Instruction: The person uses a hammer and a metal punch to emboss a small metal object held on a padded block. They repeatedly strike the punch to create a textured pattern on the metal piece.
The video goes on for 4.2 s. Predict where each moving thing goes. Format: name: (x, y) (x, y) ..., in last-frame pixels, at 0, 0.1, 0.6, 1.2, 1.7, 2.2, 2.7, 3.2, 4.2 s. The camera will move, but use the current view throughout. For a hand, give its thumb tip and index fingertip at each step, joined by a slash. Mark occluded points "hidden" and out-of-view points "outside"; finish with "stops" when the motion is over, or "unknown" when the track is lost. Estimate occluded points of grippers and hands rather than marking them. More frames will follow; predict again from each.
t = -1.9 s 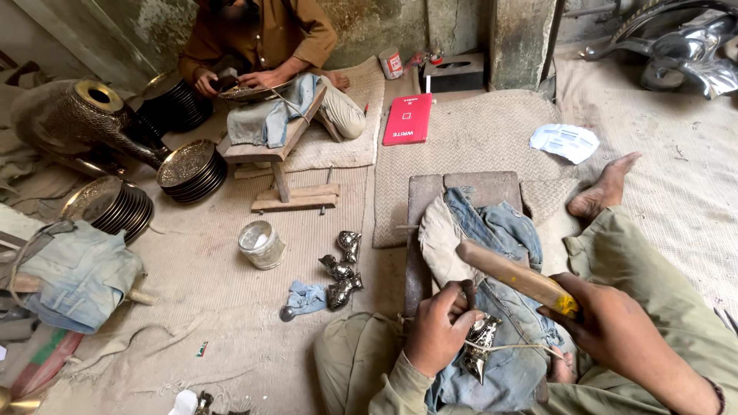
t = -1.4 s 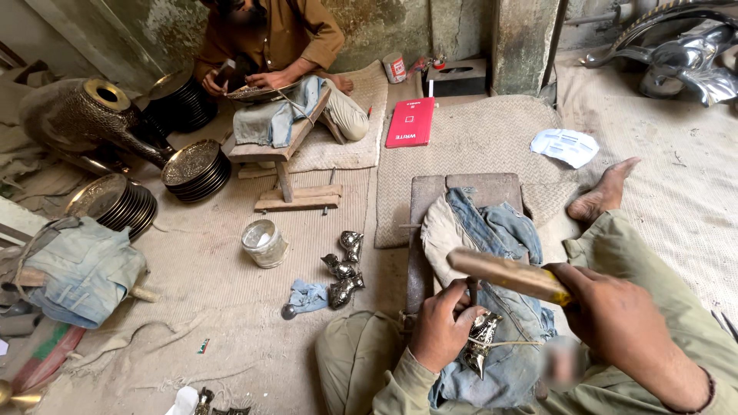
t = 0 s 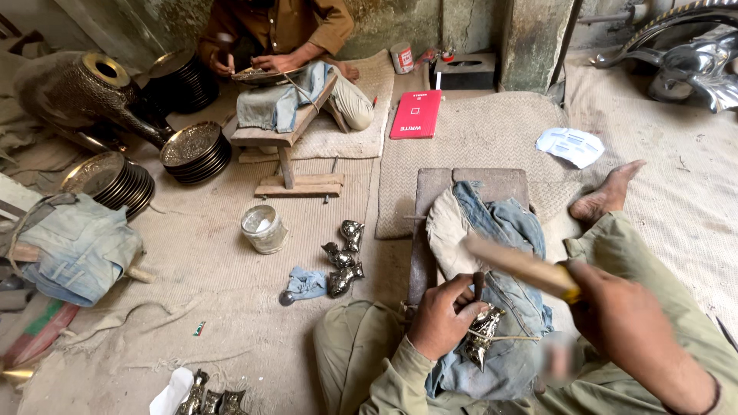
flat stick hammer with yellow handle: (526, 269) (519, 278) (528, 262) (528, 261) (519, 274) (524, 270) (524, 268) (514, 285) (508, 289)
dark metal punch: (477, 288) (478, 294) (477, 288) (477, 287) (477, 290) (476, 287) (475, 289) (473, 300) (470, 305)
left hand: (487, 308)/(482, 283) (486, 306)/(481, 285) (486, 306)/(479, 284) (487, 305)/(482, 285) (486, 305)/(477, 290) (486, 304)/(480, 285) (484, 306)/(478, 291) (485, 309)/(473, 299) (480, 312)/(472, 298)

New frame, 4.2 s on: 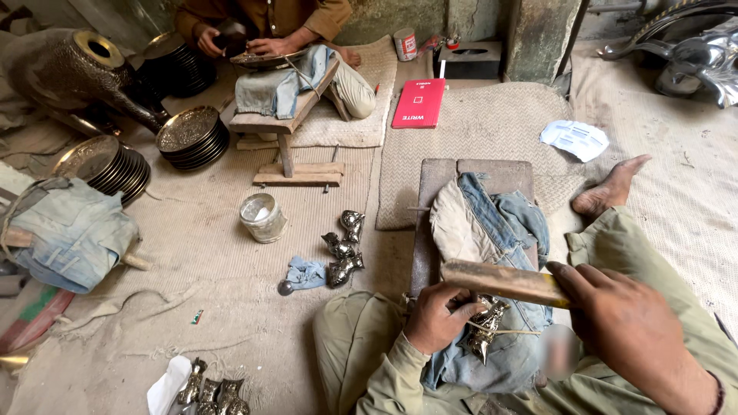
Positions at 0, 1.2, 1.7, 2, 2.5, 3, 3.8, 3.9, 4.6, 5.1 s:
flat stick hammer with yellow handle: (513, 284) (513, 279) (500, 262) (455, 273) (495, 257) (513, 272) (529, 300) (526, 302) (526, 298) (523, 296)
dark metal punch: (474, 299) (472, 295) (444, 336) (453, 347) (457, 333) (458, 310) stops
shiny metal cat figurine: (487, 327) (487, 327) (487, 327) (484, 326) (476, 306) (490, 313) (486, 327) stops
left hand: (484, 306)/(476, 292) (481, 302)/(476, 292) (458, 357)/(450, 333) (472, 364)/(459, 339) (472, 346)/(466, 330) (473, 313)/(466, 301) (478, 307)/(473, 296) stops
right hand: (575, 304)/(554, 268) (581, 303)/(559, 267) (508, 299)/(514, 284) (473, 307)/(474, 282) (489, 292)/(492, 276) (523, 308)/(531, 290) (572, 327)/(560, 285) (570, 328)/(562, 287) (569, 319)/(554, 280) (573, 322)/(552, 277)

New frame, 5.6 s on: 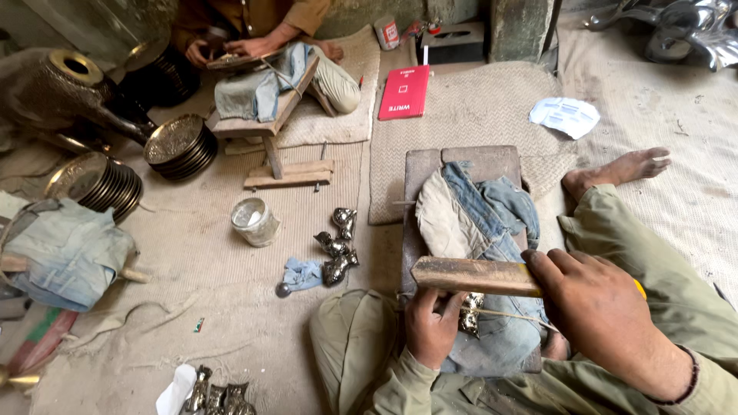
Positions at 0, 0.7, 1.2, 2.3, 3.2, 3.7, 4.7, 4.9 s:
flat stick hammer with yellow handle: (496, 277) (496, 279) (478, 272) (483, 266) (492, 276) (480, 247) (513, 211) (505, 220)
dark metal punch: (444, 302) (441, 302) (439, 301) (439, 293) (441, 302) (424, 286) (481, 237) (478, 237)
left hand: (464, 294)/(455, 285) (464, 294)/(456, 283) (464, 294)/(450, 285) (462, 294)/(451, 293) (461, 293)/(453, 285) (441, 274)/(429, 267) (489, 259)/(482, 233) (488, 259)/(480, 231)
right hand: (555, 294)/(527, 253) (547, 286)/(522, 248) (538, 285)/(517, 249) (540, 274)/(519, 242) (543, 284)/(515, 242) (528, 257)/(509, 223) (540, 236)/(533, 212) (543, 238)/(531, 212)

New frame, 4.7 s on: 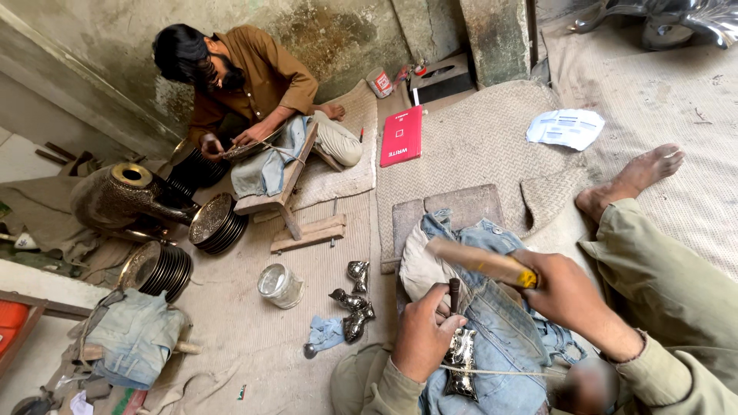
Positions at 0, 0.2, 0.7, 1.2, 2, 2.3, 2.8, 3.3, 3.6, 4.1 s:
flat stick hammer with yellow handle: (487, 264) (481, 273) (488, 258) (484, 273) (488, 261) (475, 249) (456, 251) (468, 264) (461, 243) (468, 261)
dark metal punch: (454, 296) (451, 297) (449, 295) (451, 297) (449, 292) (431, 296) stops
left hand: (464, 318)/(455, 292) (463, 318)/(452, 290) (462, 316)/(451, 291) (463, 315)/(450, 295) (459, 316)/(454, 291) (448, 312)/(437, 294) stops
right hand: (517, 287)/(506, 262) (521, 288)/(506, 262) (514, 288)/(507, 263) (521, 286)/(509, 263) (526, 288)/(508, 265) (506, 283)/(492, 246) (508, 275)/(465, 240) (512, 275)/(470, 239) (510, 268)/(471, 233) (510, 269)/(469, 236)

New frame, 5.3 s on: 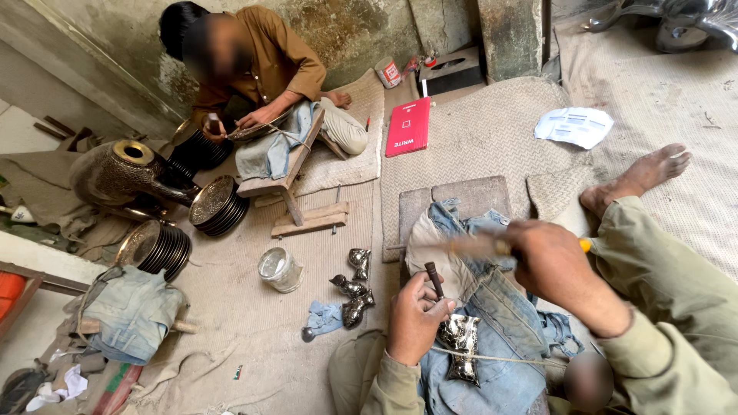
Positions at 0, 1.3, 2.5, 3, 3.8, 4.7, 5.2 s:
flat stick hammer with yellow handle: (482, 247) (480, 256) (452, 225) (448, 237) (459, 248) (439, 239) (435, 237)
dark metal punch: (436, 280) (438, 286) (437, 283) (435, 283) (426, 284) stops
left hand: (453, 302)/(444, 282) (453, 304)/(443, 286) (451, 303)/(443, 277) (446, 302)/(441, 280) (439, 303)/(430, 285) (438, 308)/(426, 295) (436, 304)/(425, 292)
right hand: (524, 263)/(479, 228) (523, 262)/(484, 230) (475, 257)/(486, 235) (498, 254)/(481, 235) (507, 253)/(502, 246) (481, 248)/(473, 234) (478, 248)/(460, 242)

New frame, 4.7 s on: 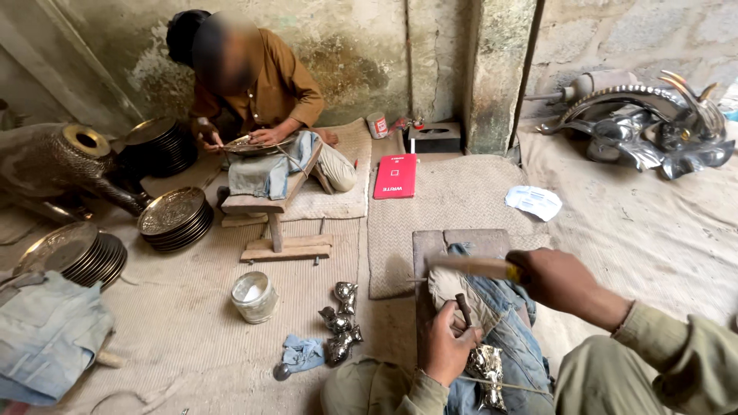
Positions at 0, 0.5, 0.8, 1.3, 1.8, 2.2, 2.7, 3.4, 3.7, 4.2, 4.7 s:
flat stick hammer with yellow handle: (479, 267) (470, 267) (470, 282) (482, 261) (486, 255) (486, 264) (488, 283) (492, 281) (507, 277) (517, 296) (491, 268)
left hand: (480, 329)/(468, 316) (479, 325)/(468, 313) (479, 322)/(467, 313) (480, 323)/(472, 307) (482, 323)/(475, 307) (480, 322)/(473, 306) (480, 319)/(471, 308) (481, 318)/(476, 299) (482, 318)/(479, 297) (474, 317)/(472, 298) (473, 317)/(468, 301)
right hand: (520, 278)/(510, 266) (511, 279)/(492, 273) (505, 279)/(490, 268) (507, 279)/(498, 262) (514, 284)/(499, 269) (511, 278)/(503, 264) (525, 277)/(508, 269) (530, 286)/(513, 271) (537, 296)/(525, 278) (554, 305)/(542, 287) (521, 286)/(510, 272)

